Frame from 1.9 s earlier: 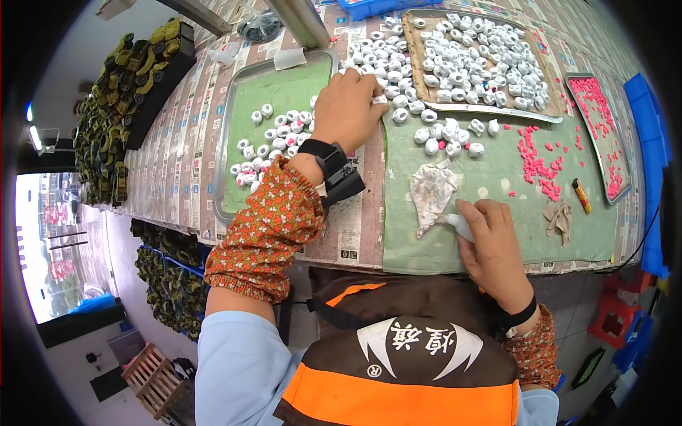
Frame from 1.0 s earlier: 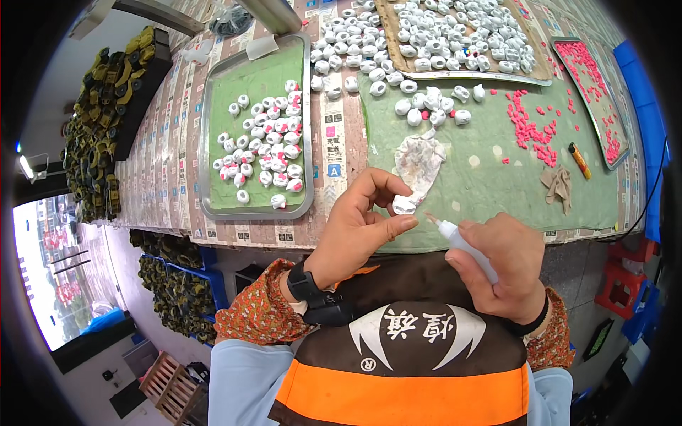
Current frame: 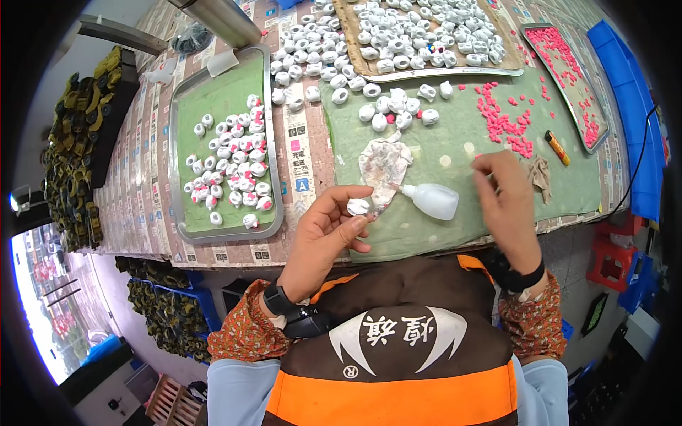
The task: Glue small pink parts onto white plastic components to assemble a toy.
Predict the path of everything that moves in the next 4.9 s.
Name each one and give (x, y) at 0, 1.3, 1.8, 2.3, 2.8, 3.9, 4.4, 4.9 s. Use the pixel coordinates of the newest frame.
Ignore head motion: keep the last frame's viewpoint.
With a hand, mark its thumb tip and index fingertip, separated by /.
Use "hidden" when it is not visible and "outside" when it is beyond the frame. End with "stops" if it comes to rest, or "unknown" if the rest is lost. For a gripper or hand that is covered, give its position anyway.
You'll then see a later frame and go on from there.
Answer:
translucent glue bottle: (434, 200) (434, 200) (434, 200) (434, 200) (434, 200) (431, 205) (423, 202) (471, 230)
white plastic toy component: (358, 207) (397, 223) (397, 228) (403, 243) (398, 236) (212, 142) hidden hidden
white plastic toy component: (312, 94) (312, 94) (312, 94) (312, 94) (312, 94) (312, 94) (330, 131) (354, 183)
small pink plastic part: hidden (407, 224) (407, 229) (410, 246) (406, 236) hidden hidden hidden
left hand: (363, 219)/(365, 189) (394, 232)/(401, 209) (394, 236)/(399, 215) (394, 250)/(401, 228) (392, 246)/(398, 223) (217, 152)/(217, 139) (316, 100)/(317, 88) (352, 191)/(358, 164)
right hand: (477, 177)/(477, 167) (418, 231)/(419, 220) (413, 233)/(414, 224) (417, 245)/(422, 235) (412, 238)/(415, 228) (456, 212)/(456, 205) (442, 218)/(424, 189) (453, 241)/(463, 195)

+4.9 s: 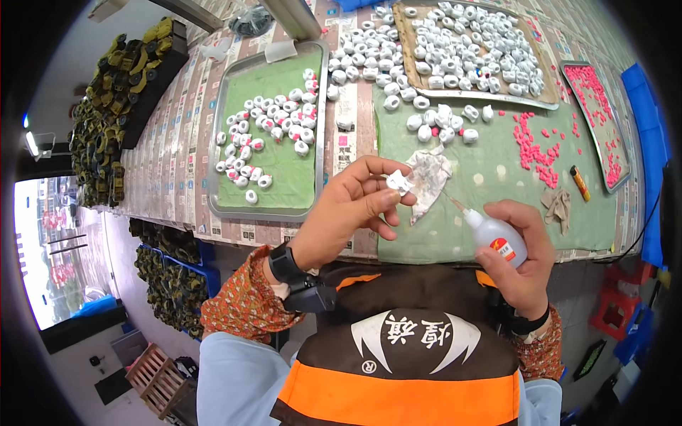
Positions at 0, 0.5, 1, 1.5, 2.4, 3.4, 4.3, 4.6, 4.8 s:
translucent glue bottle: (498, 240) (474, 270) (472, 267) (468, 208) stops
white plastic toy component: (399, 182) (413, 218) (413, 224) (408, 218) (419, 214) (425, 219) (425, 265) (424, 281) (424, 283)
small pink plastic part: hidden hidden hidden hidden hidden hidden (433, 265) (430, 279) (433, 278)
left hand: (395, 190)/(402, 167) (409, 229)/(414, 205) (410, 234)/(416, 212) (403, 227)/(410, 206) (412, 221)/(423, 204) (421, 225)/(428, 209) (424, 272)/(427, 248) (419, 282)/(428, 261) (419, 285)/(430, 265)
right hand: (478, 251)/(493, 209) (457, 275)/(468, 249) (457, 271)/(467, 245) (467, 209)/(473, 191) (535, 182)/(533, 168) (510, 188)/(509, 182) (440, 269)/(447, 260) (436, 283)/(441, 271) (436, 284)/(441, 274)

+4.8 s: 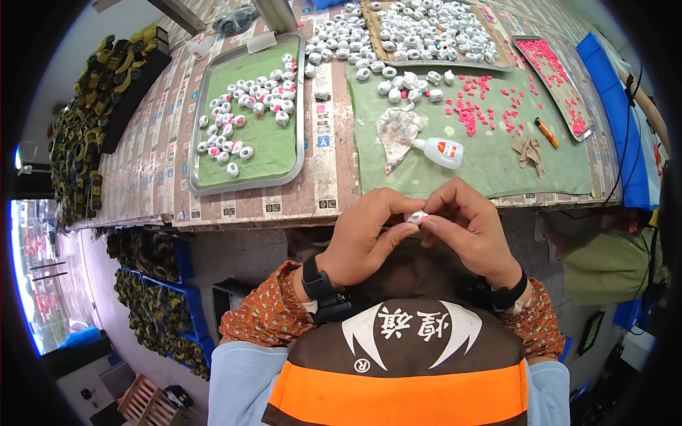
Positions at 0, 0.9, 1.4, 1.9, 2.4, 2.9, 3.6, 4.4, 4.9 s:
translucent glue bottle: (443, 152) (443, 152) (441, 151) (456, 160) (480, 164) (465, 163) (437, 148) (420, 138) (420, 138)
white plastic toy component: (416, 217) (287, 151) (270, 134) stops
white plastic toy component: hidden hidden hidden (395, 95) (404, 138) (406, 149) (391, 149) (400, 140) (405, 136)
small pink plastic part: (423, 219) (295, 149) (269, 139) stops
left hand: (409, 229)/(417, 205) (291, 161)/(288, 147) (374, 111)/(369, 100) (392, 110)/(389, 93) (404, 157)/(404, 143) (404, 168)/(407, 152) (385, 163)/(395, 152) (399, 156)/(404, 142) (407, 156)/(405, 137)
right hand: (427, 220)/(431, 211) (453, 196)/(453, 194) (455, 167)/(451, 139) (458, 176)/(454, 142) (458, 183)/(471, 154) (448, 185)/(456, 158) (446, 157)/(450, 145) (459, 118)/(454, 109) (434, 145)/(431, 136)

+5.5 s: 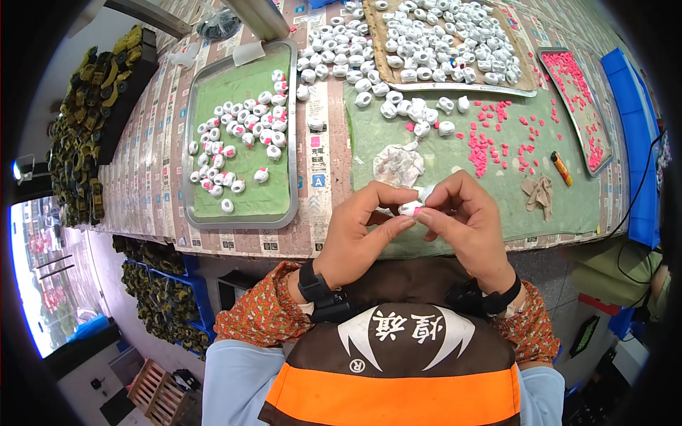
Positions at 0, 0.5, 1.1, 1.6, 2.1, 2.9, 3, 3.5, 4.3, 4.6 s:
translucent glue bottle: (426, 193) (426, 193) (438, 201) (428, 197) (477, 234) (478, 241) (482, 238) (439, 199) stops
white plastic toy component: (409, 209) (408, 216) (274, 175) (277, 176) stops
white plastic toy component: (317, 124) (317, 124) (317, 124) (322, 118) (389, 186) (395, 208) (393, 207) (376, 206) (396, 206) (398, 196)
small pink plastic part: (417, 212) (415, 212) hidden hidden (279, 183) stops
left hand: (408, 220)/(410, 196) (404, 227)/(413, 203) (283, 172)/(281, 153) (325, 126)/(327, 111) (392, 195)/(406, 175) (396, 220)/(414, 199) (394, 218)/(412, 199) (373, 212)/(385, 191) (393, 213)/(403, 196) (394, 203)/(402, 184)
right hand: (424, 211)/(430, 202) (418, 217)/(416, 206) (456, 202)/(457, 190) (443, 212)/(432, 180) (457, 243)/(477, 208) (460, 243)/(473, 222) (465, 239)/(477, 218) (443, 198)/(448, 186) (488, 163)/(490, 158) (490, 162)/(492, 154)

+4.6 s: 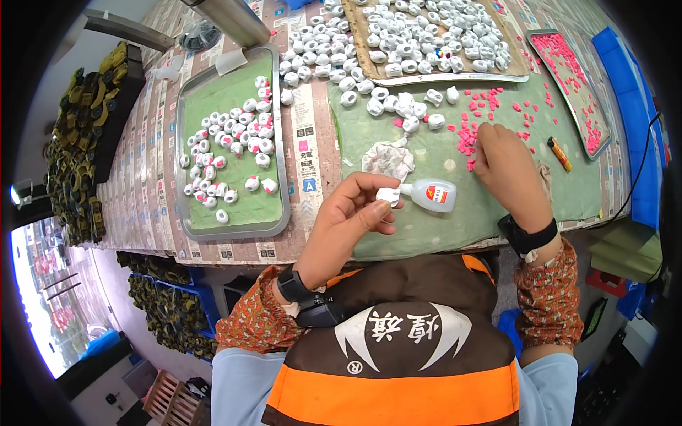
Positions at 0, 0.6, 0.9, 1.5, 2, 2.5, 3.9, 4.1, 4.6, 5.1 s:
translucent glue bottle: (433, 195) (433, 195) (433, 195) (433, 195) (433, 195) (433, 195) (471, 217) (496, 229) (463, 256) (472, 240)
white plastic toy component: (388, 196) (404, 199) (405, 208) (414, 224) (413, 236) (281, 177) (264, 174) stops
white plastic toy component: (410, 125) (410, 125) (410, 125) (410, 125) (410, 125) (410, 125) (417, 137) (405, 156) (390, 210) (380, 215)
small pink plastic part: hidden (414, 200) (413, 208) (422, 226) (420, 237) (288, 176) hidden hidden hidden hidden
left hand: (384, 204)/(392, 183) (407, 215)/(402, 186) (404, 221)/(405, 194) (408, 238)/(412, 212) (408, 249)/(411, 226) (282, 191)/(278, 173) (415, 142)/(413, 125) (408, 168)/(407, 146) (392, 223)/(392, 202) (379, 223)/(385, 206)
right hand: (483, 152)/(485, 144) (422, 195)/(423, 197) (420, 204)/(419, 199) (427, 228)/(428, 216) (423, 238)/(428, 233) (452, 211)/(454, 204) (465, 228)/(466, 195) (475, 237)/(490, 202) (443, 257)/(455, 235) (454, 237)/(465, 212)

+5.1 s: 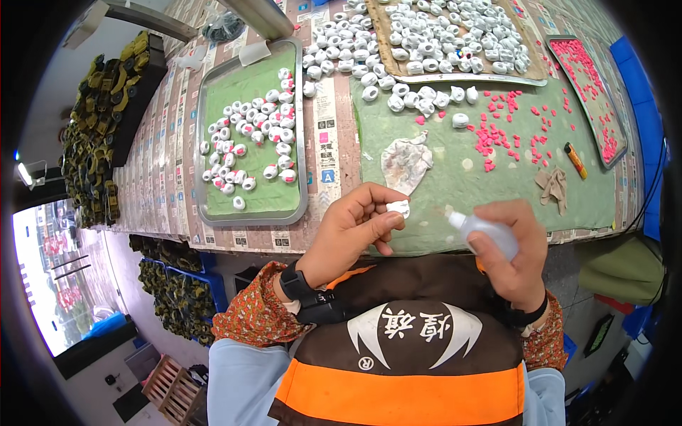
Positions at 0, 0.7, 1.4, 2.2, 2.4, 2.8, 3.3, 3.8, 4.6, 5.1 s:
translucent glue bottle: (488, 235) (451, 189) stops
white plastic toy component: (397, 209) (402, 206) (405, 204) (416, 203) (416, 207) (417, 213) (416, 216) (418, 221) stops
small pink plastic part: hidden hidden hidden (424, 208) (425, 210) (423, 217) (424, 222) stops
left hand: (396, 216)/(403, 201) (399, 216)/(411, 194) (403, 215)/(413, 192) (421, 218)/(416, 189) (421, 221)/(416, 194) (417, 227)/(416, 200) (419, 230)/(423, 202) (417, 235)/(422, 205) (414, 231)/(424, 210) (415, 233)/(421, 212)
right hand: (470, 234)/(482, 210) (505, 172)/(507, 164) (492, 167)/(488, 155) (432, 211)/(436, 199) (432, 211)/(438, 202) (433, 217)/(435, 206) (432, 224)/(435, 210) (432, 231)/(438, 221) stops

